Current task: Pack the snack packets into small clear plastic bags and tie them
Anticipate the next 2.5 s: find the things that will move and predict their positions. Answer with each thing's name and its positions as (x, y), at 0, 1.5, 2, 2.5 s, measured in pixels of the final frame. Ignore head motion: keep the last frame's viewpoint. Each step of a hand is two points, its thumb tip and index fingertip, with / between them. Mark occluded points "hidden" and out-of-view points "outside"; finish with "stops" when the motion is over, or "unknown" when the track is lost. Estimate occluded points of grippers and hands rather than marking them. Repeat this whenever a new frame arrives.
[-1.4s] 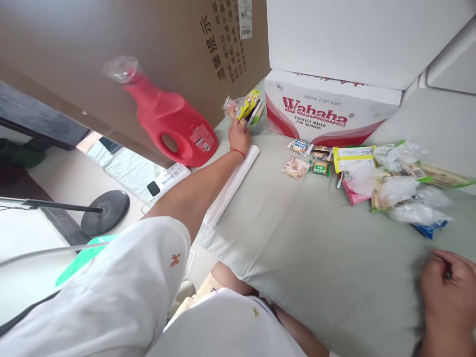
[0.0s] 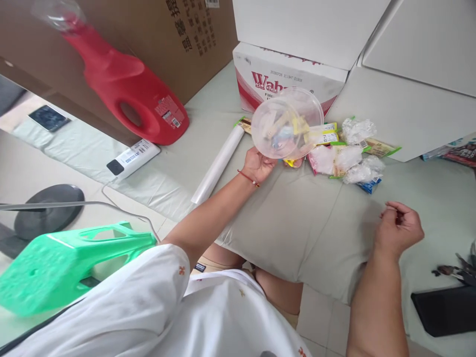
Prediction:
clear round plastic tub: (287, 123) (459, 157) stops
bunch of assorted snack packets: (292, 134) (281, 135) stops
left hand: (268, 141)/(266, 140) (307, 205)/(307, 207) (307, 209)/(308, 210) (310, 208)/(306, 211)
right hand: (389, 210)/(384, 201) (436, 173)/(448, 174) unknown

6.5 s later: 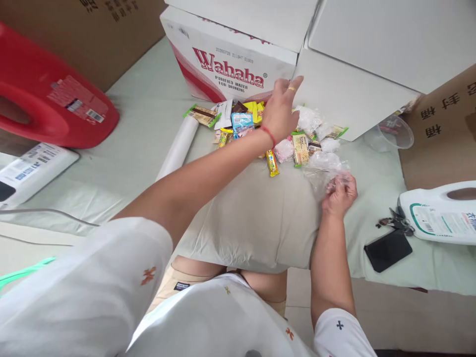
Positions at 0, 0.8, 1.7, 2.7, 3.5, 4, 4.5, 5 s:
small clear plastic bag: (324, 174) (318, 185) (301, 190) (283, 195) (272, 193) (268, 198) (268, 197) (259, 212)
crumpled clear plastic bag: (267, 147) (263, 134) (276, 108) stops
left hand: (294, 118)/(303, 87) (260, 135)/(253, 132) (298, 199)/(286, 198) (272, 170)/(264, 177) (266, 168)/(260, 177) (260, 167)/(265, 179) (259, 160)/(255, 167) (231, 173)/(227, 178)
right hand: (337, 173)/(338, 172) (320, 176)/(321, 173) (306, 180)/(305, 176) (309, 213)/(314, 214) (290, 179)/(294, 175) (277, 175)/(276, 172) (282, 209)/(277, 207) (279, 273)/(269, 265)

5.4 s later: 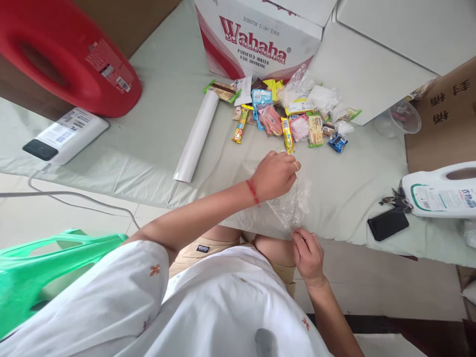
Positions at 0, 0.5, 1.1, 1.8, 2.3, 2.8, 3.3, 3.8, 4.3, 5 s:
small clear plastic bag: (289, 201) (281, 200) (291, 197) (291, 197) (288, 198) (285, 193) (282, 191) stops
left hand: (294, 173)/(294, 174) (281, 181)/(287, 168) (282, 183)/(287, 169) (282, 183)/(288, 168) (278, 164)/(276, 167) (301, 195)/(306, 181) (300, 194)/(306, 181) unknown
right hand: (297, 239)/(288, 231) (324, 201)/(327, 194) (318, 183)/(321, 185) (316, 184)/(324, 187) (314, 181)/(320, 185) (322, 182)/(326, 184) (314, 187)/(320, 192) (315, 190)/(318, 195) (321, 195)/(326, 198) (314, 207)/(319, 206)

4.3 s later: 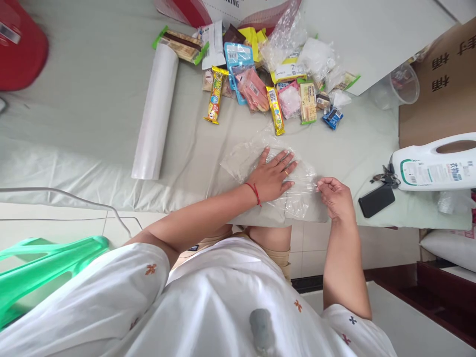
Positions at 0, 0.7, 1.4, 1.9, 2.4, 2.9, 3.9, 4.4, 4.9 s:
small clear plastic bag: (271, 179) (271, 180) (277, 183) (276, 182) (275, 182) (276, 181) (281, 187) (272, 182) (280, 188)
left hand: (293, 182)/(298, 164) (297, 188)/(298, 163) (293, 185)/(303, 178) (295, 195)/(302, 177) (294, 195)/(303, 177) (293, 193)/(306, 175) (289, 182)/(292, 182) (300, 179)/(289, 182) (297, 168)/(295, 180)
right hand: (316, 181)/(319, 183) (308, 194)/(312, 192) (313, 192)/(310, 192) (309, 191)/(309, 190) (308, 186)/(307, 189) (308, 185)/(311, 187) (311, 181)/(312, 178) (290, 198)/(277, 190) (309, 213)/(303, 207)

